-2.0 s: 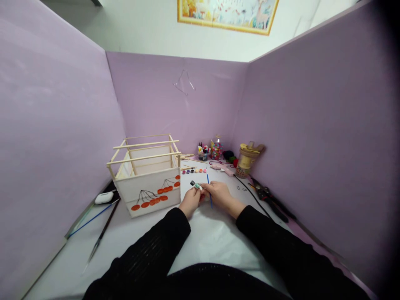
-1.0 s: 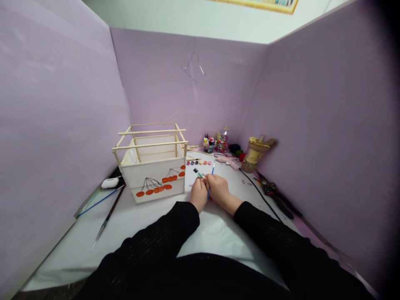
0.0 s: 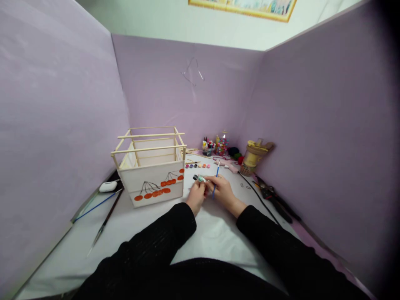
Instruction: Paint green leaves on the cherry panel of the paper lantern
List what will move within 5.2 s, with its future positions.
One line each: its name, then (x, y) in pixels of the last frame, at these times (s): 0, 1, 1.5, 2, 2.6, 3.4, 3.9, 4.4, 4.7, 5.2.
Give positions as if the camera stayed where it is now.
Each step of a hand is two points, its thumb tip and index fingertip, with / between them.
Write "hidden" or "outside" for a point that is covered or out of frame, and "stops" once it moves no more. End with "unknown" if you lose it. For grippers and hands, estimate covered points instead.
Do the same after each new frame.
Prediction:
blue paintbrush: (216, 178) (214, 180) (214, 175) (215, 180) (222, 170) (228, 175) (212, 180) stops
right hand: (208, 182)/(203, 179) (204, 184)/(203, 185) (204, 180)/(202, 178) (205, 183)/(202, 178) (229, 165)/(217, 166) (225, 166)/(221, 176) (204, 181)/(200, 179) (204, 182)/(203, 187) stops

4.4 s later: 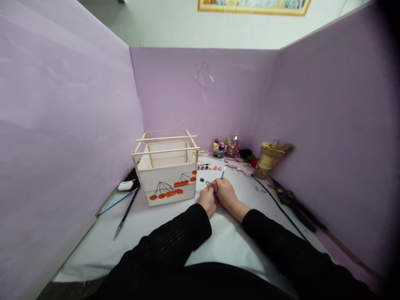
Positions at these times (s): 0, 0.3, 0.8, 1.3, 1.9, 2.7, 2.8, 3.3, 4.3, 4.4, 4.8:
strip of small paint pots: (208, 183) (209, 182) (209, 182) (216, 183) (224, 188) (224, 192) (224, 192) (222, 190) stops
blue paintbrush: (220, 181) (221, 181) (222, 179) (226, 181) (230, 180) (260, 167) (252, 166) (246, 170) (237, 186) stops
crumpled white tissue: hidden hidden hidden hidden hidden (241, 167) (234, 177) (239, 174) stops
left hand: (215, 180)/(216, 186) (216, 180)/(218, 186) (216, 178)/(219, 184) (221, 179)/(218, 189) (226, 185)/(221, 188) (211, 190)/(213, 186) stops
right hand: (215, 184)/(215, 189) (217, 183)/(216, 189) (216, 183)/(215, 188) (218, 176)/(222, 184) (222, 175)/(225, 183) (252, 160)/(248, 163) (244, 162)/(243, 160) (264, 165)/(247, 178) (230, 187)/(229, 189) stops

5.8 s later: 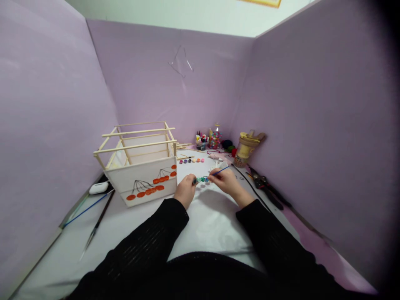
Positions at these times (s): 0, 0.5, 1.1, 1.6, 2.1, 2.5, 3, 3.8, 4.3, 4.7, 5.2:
blue paintbrush: (217, 172) (218, 171) (218, 171) (217, 170) (216, 171) (217, 171) (217, 172) (214, 178) (214, 176) (217, 171) (224, 166)
left hand: (196, 183)/(197, 182) (194, 182)/(194, 182) (194, 181)/(194, 181) (194, 181)/(195, 181) (194, 181)/(194, 181) (194, 181)/(194, 180) (193, 181)/(194, 180) (193, 180)/(193, 179) (193, 181)/(194, 180) (193, 180)/(194, 179) (193, 181)/(192, 173)
right hand: (208, 176)/(209, 179) (210, 175)/(210, 176) (208, 175)/(208, 176) (209, 175)/(210, 175) (209, 175)/(210, 176) (209, 175)/(209, 176) (209, 177)/(208, 178) (209, 178)/(205, 181) (206, 179)/(205, 180) (207, 173)/(208, 178) (217, 163)/(218, 169)

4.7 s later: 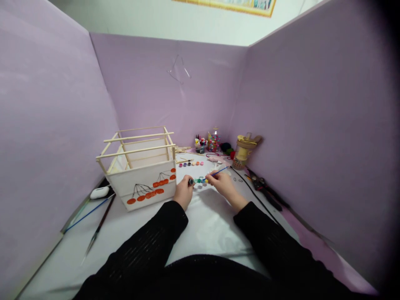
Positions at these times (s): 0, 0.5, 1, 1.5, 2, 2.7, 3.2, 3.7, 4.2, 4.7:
blue paintbrush: (216, 173) (223, 169) (218, 171) (188, 183) (197, 160) (186, 134) (169, 150) (165, 151) (168, 152) (169, 148)
paper lantern with painted cherries: (140, 171) (140, 171) (140, 171) (144, 170) (154, 157) (158, 160) stops
left hand: (193, 183)/(193, 182) (192, 184)/(192, 176) (122, 219)/(127, 215) (121, 201)/(123, 195) (128, 191)/(124, 176) (135, 199)/(132, 189) (133, 196)/(121, 182) (137, 198)/(122, 183) (142, 202)/(129, 185) (140, 201)/(128, 185)
right hand: (206, 176)/(208, 180) (216, 166)/(217, 172) (214, 169)/(215, 174) (187, 184)/(186, 187) (199, 156)/(197, 162) (168, 136)/(170, 142) (152, 151)/(155, 157) (153, 151)/(151, 152) (156, 152)/(153, 154) (153, 153)/(156, 155)

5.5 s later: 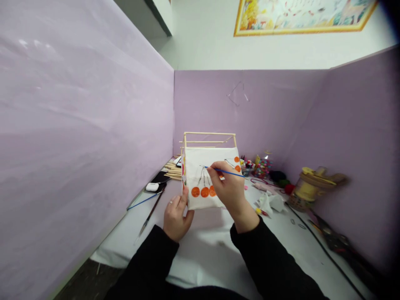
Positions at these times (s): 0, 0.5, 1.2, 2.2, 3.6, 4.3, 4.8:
blue paintbrush: (225, 172) (222, 173) (219, 172) (216, 174) (218, 176) (217, 178) (218, 174)
right hand: (210, 169)/(209, 171) (208, 169)/(207, 171) (206, 171)/(206, 174) (203, 174)/(205, 178) (208, 181)/(206, 181) (207, 181)/(204, 182) (204, 175)/(205, 178)

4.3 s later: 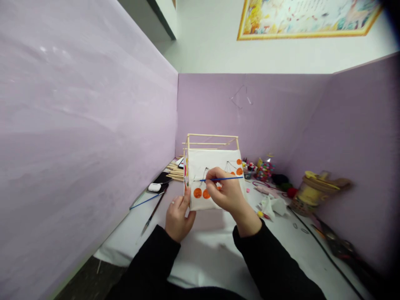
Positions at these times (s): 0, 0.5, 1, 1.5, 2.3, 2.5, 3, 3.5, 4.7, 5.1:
blue paintbrush: (220, 179) (220, 175) (215, 178) (214, 180) (215, 178) (215, 178) (217, 176) (221, 175) (226, 169) (227, 167)
right hand: (210, 182)/(207, 183) (207, 176)/(208, 179) (203, 178)/(204, 181) (202, 179)/(203, 182) (203, 178)/(204, 182) (203, 178)/(204, 182) (204, 177)/(206, 182) (208, 175)/(209, 179) (214, 170)/(216, 174) (216, 168)/(219, 172)

